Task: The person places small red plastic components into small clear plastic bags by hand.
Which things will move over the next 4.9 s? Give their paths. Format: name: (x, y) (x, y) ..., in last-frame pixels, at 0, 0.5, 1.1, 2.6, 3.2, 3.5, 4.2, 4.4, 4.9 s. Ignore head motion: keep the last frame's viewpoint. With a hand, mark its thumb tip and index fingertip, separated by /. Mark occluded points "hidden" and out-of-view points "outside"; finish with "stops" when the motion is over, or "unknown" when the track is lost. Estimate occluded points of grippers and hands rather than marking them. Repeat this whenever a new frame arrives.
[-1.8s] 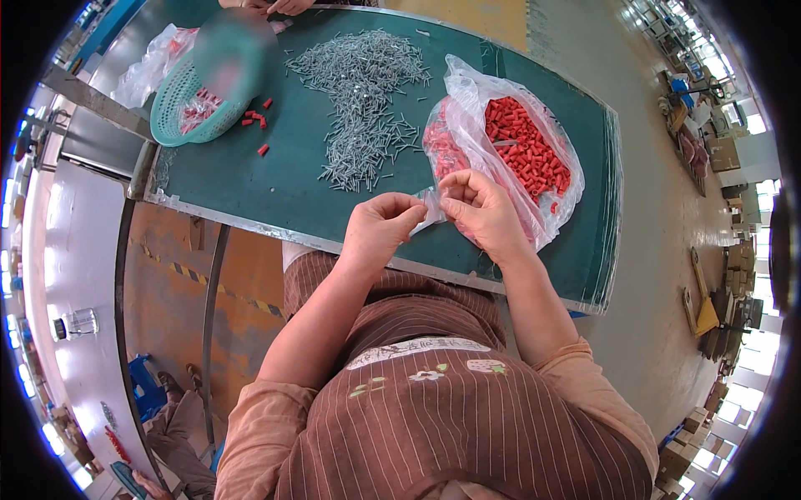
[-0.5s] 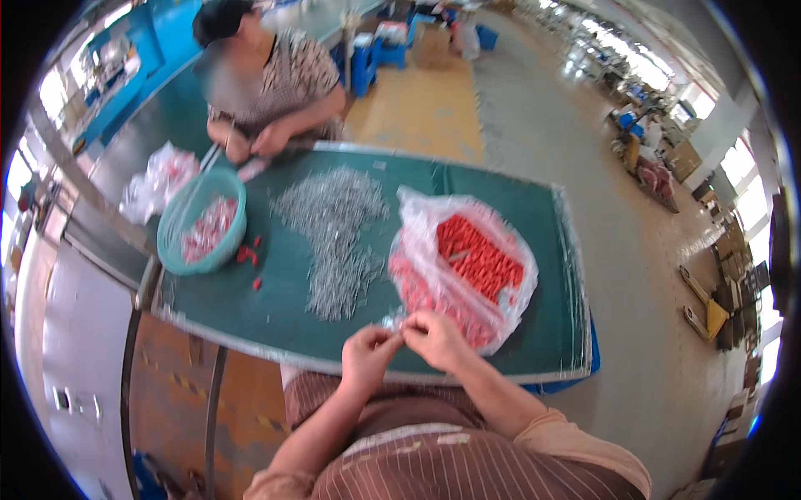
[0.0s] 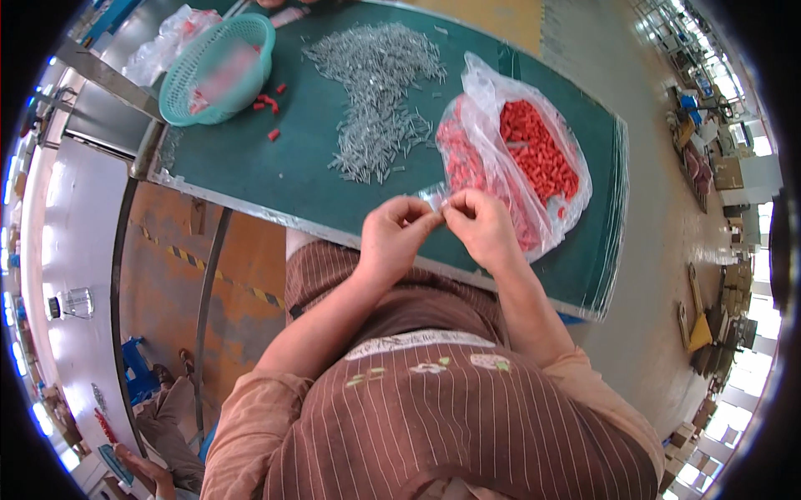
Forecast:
small clear zip bag: (437, 203) (435, 201) (410, 217) (373, 215) (376, 212) (372, 212) (390, 199) (400, 197) (410, 194)
pinch of small gray screws: hidden hidden hidden (415, 189) (411, 192) (405, 192) (388, 193) (400, 193) (422, 199)
left hand: (436, 217)/(430, 219) (436, 217)/(432, 218) (407, 217)/(409, 222) (367, 214)/(365, 218) (369, 212)/(367, 216) (365, 212)/(364, 216) (392, 198)/(390, 202) (400, 195)/(399, 199) (399, 188)/(397, 192)
right hand: (446, 213)/(446, 211) (444, 212)/(442, 209) (417, 232)/(417, 225) (422, 179)/(424, 178) (422, 183)/(424, 181) (412, 194)/(418, 190) (396, 200)/(396, 191) (409, 198)/(407, 188) (430, 198)/(426, 195)

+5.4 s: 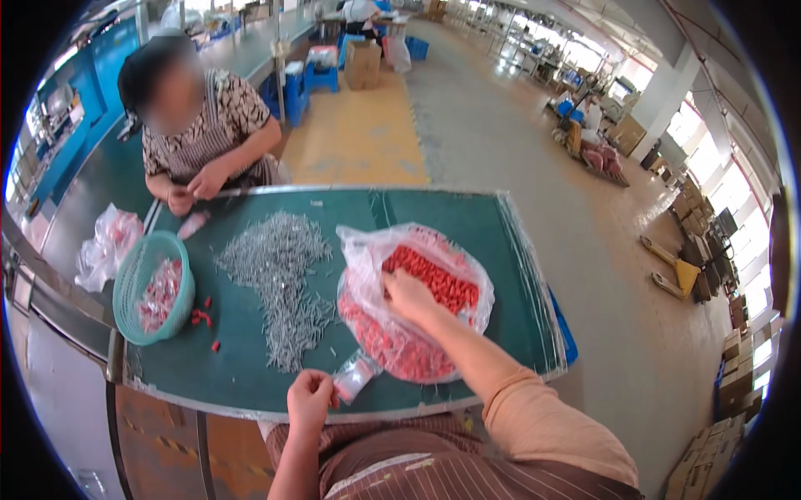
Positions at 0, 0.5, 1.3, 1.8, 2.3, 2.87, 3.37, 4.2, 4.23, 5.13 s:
small clear zip bag: (338, 381) (333, 379) (358, 358) (359, 364) (363, 364) (369, 359) (366, 365) (485, 325) (496, 320) hidden
small red plastic pieces: hidden (409, 289) (383, 329) (361, 361) (367, 371) (369, 368) (370, 366) hidden hidden hidden
left hand: (328, 380)/(329, 384) (325, 378)/(326, 382) (358, 364)/(358, 366) (358, 362)/(356, 366) (361, 363)/(361, 368) (366, 364)/(363, 365) (359, 367)/(357, 365) (371, 369)/(373, 367) (368, 368)/(371, 365) (359, 390)/(354, 373)
right hand: (385, 297)/(386, 282) (411, 292)/(412, 288) (365, 363)/(366, 349) (367, 363)/(365, 356) (380, 371)/(372, 364) (378, 360)/(378, 353) (375, 364)/(371, 346) (486, 337)/(486, 327) (518, 327)/(519, 317) (412, 381)/(406, 371)

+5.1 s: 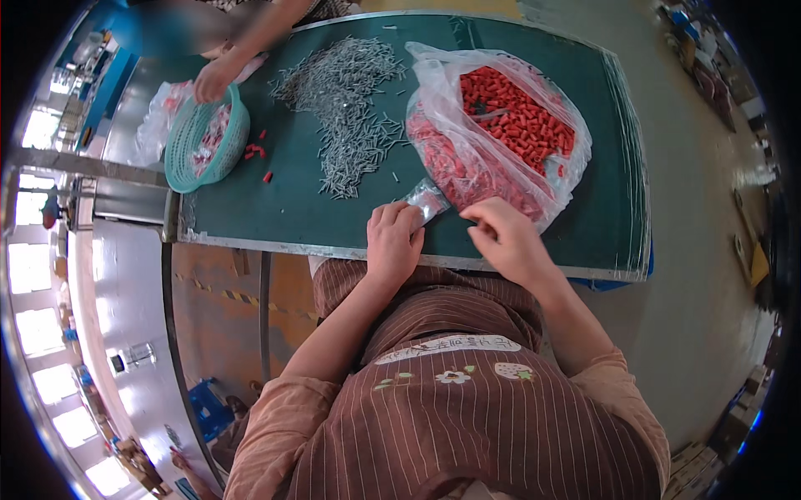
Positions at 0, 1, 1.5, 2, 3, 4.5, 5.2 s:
stack of small clear zip bags with red strips: (425, 203) (417, 219) (421, 222) (425, 221) (436, 219) (470, 199) (510, 247)
clear plastic outer wrapper: (427, 199) (420, 210) (425, 217) (427, 218) (435, 217) (443, 219) (453, 243)
left hand: (420, 232)/(417, 211) (421, 212)/(421, 217) (423, 215)/(422, 218) (427, 217)/(429, 215) (423, 219)/(425, 220) (425, 209)/(433, 211) (432, 228)/(430, 232)
right hand: (480, 229)/(474, 215) (443, 204)/(440, 190) (440, 208)/(433, 194) (441, 227)/(445, 211) (447, 224)/(442, 212) (490, 191)/(481, 194) (521, 234)/(517, 215)

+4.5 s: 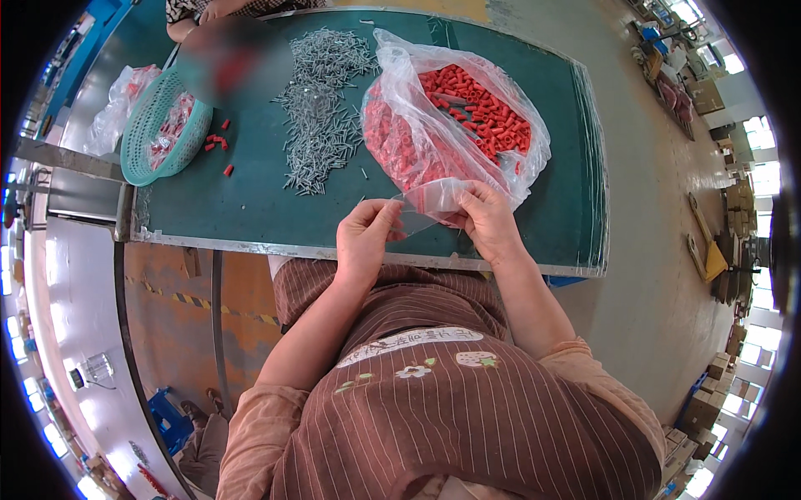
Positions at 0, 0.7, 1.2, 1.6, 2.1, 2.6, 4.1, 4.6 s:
stack of small clear zip bags with red strips: (439, 196) (476, 244) (471, 222) (477, 217) (445, 248) (405, 238) (370, 227) (383, 214)
clear plastic outer wrapper: (412, 216) (418, 240) (438, 235) (445, 201) hidden hidden hidden hidden
small clear zip bag: hidden hidden hidden hidden hidden hidden (408, 222) (427, 220)
left hand: (395, 206)/(401, 208) (397, 225)/(395, 230) (422, 222)/(414, 221) (435, 192)/(437, 197) (424, 202)/(437, 202) (406, 203)/(424, 195) (405, 224)/(403, 227) (416, 217)/(415, 217)
right hand: (459, 189)/(449, 192) (487, 232)/(483, 213) (481, 211)/(478, 203) (490, 205)/(489, 197) (456, 234)/(446, 211) (427, 237)/(427, 211) (416, 225)/(417, 223) (429, 216)/(428, 213)

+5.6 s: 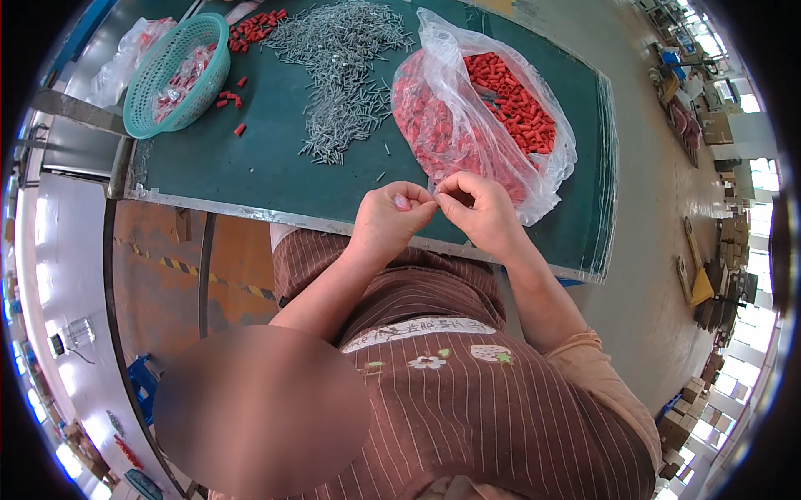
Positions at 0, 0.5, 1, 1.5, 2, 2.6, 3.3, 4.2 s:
stack of small clear zip bags with red strips: (400, 203) (386, 204) (361, 226) (327, 227) (321, 225) (311, 229) (320, 223) (340, 209)
small clear zip bag: (434, 196) (429, 193) (386, 204) (357, 205) (351, 203) (339, 202) (350, 200) (373, 194)
handful of small gray screws: (334, 135) (334, 135) (334, 135) (334, 135) (334, 135) (319, 134) (345, 157) (345, 151)
left hand: (435, 205)/(427, 207) (424, 200)/(418, 203) (381, 212)/(380, 214) (347, 215)/(345, 219) (340, 213)/(338, 216) (329, 213)/(327, 219) (340, 208)/(337, 214) (362, 201)/(358, 204)
right hand: (442, 202)/(441, 196) (439, 200)/(438, 197) (399, 217)/(398, 209) (400, 158)/(403, 159) (396, 151)/(402, 148) (324, 140)/(328, 114) (362, 158)/(355, 138) (391, 148)/(384, 144)

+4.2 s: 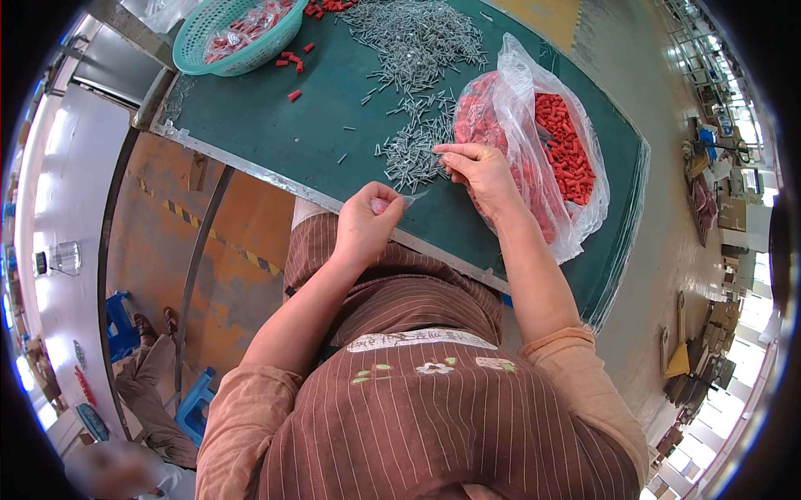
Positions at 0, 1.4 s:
stack of small clear zip bags with red strips: (378, 205) (411, 187)
small clear zip bag: (414, 199) (439, 189)
left hand: (403, 203)/(396, 205) (430, 193)/(424, 196)
right hand: (444, 160)/(437, 153) (458, 191)/(452, 187)

